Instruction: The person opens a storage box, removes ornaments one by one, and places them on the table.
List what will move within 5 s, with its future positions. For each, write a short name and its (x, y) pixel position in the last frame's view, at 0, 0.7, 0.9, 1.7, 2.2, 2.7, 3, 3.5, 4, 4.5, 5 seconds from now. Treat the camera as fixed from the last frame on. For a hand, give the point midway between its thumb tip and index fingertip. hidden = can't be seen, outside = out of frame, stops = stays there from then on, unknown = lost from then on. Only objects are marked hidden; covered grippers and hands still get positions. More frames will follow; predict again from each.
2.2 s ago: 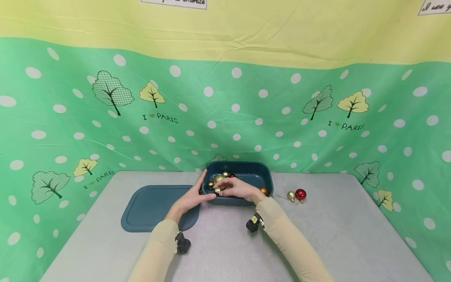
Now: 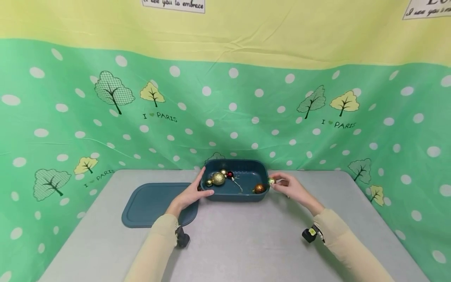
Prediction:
small shiny gold ornament: (272, 182) (293, 186) (300, 187) (307, 192) stops
right hand: (269, 183) (291, 187) (299, 188) (307, 191) (306, 194) (312, 188) (306, 183) (286, 182) (268, 181) (246, 183) (236, 189)

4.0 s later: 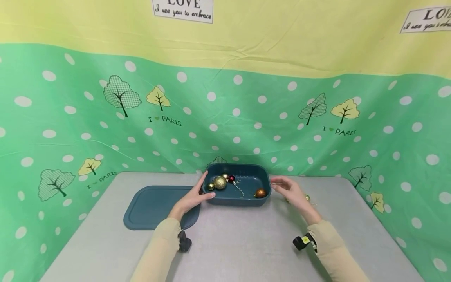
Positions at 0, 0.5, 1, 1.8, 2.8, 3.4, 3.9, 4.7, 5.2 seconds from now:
pale gold glitter ornament: hidden hidden hidden hidden (238, 191) (252, 187) (265, 188) (287, 190) (300, 190)
right hand: (270, 184) (248, 187) (238, 192) (234, 198) (234, 192) (248, 186) (261, 187) (286, 190) (300, 190)

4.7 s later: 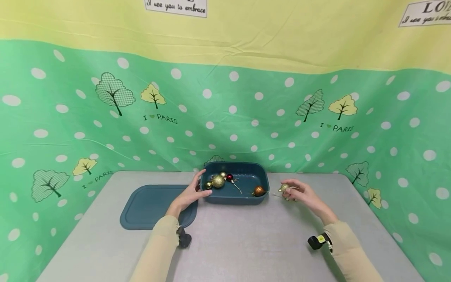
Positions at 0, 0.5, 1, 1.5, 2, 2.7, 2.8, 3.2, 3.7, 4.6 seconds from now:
pale gold glitter ornament: (285, 188) (297, 187) (309, 189) (318, 189) (315, 192) (311, 195) stops
right hand: (283, 187) (298, 187) (311, 189) (320, 190) (315, 192) (311, 195) (311, 195) (313, 193) (317, 186) (280, 185)

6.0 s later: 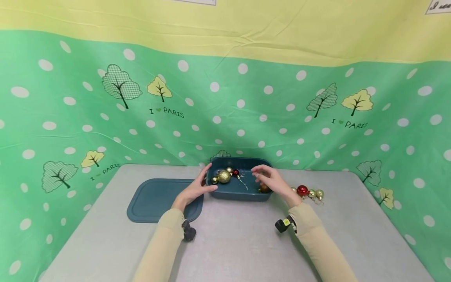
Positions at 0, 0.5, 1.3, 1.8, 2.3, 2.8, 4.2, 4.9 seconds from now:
small dark red ornament: (235, 172) (235, 172) (235, 172) (236, 175) (238, 178) (241, 173) (273, 180) (292, 191)
right hand: (252, 174) (242, 172) (232, 171) (231, 177) (233, 179) (236, 173) (270, 180) (291, 191)

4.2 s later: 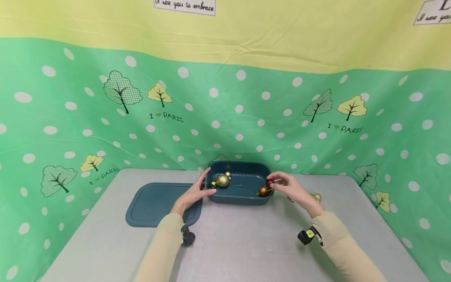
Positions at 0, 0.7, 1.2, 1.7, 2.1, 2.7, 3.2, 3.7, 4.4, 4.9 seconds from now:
small dark red ornament: (271, 183) (289, 194) (295, 201) stops
right hand: (268, 183) (288, 194) (293, 202) (294, 206) (294, 206) (296, 205) (290, 197) (270, 191) (246, 187) (236, 183)

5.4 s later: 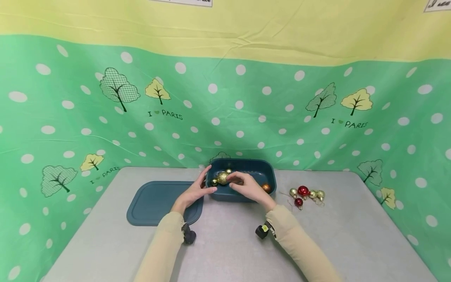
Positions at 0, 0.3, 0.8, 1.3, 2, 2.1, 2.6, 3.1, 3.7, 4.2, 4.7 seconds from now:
small shiny gold ornament: (214, 183) (214, 183) (214, 183) (215, 181) hidden hidden hidden (215, 186) (226, 182) (238, 181) (252, 181)
right hand: (225, 183) (218, 186) (212, 185) (212, 182) (209, 188) (209, 188) (210, 191) (210, 185) (222, 182) (235, 180) (249, 180)

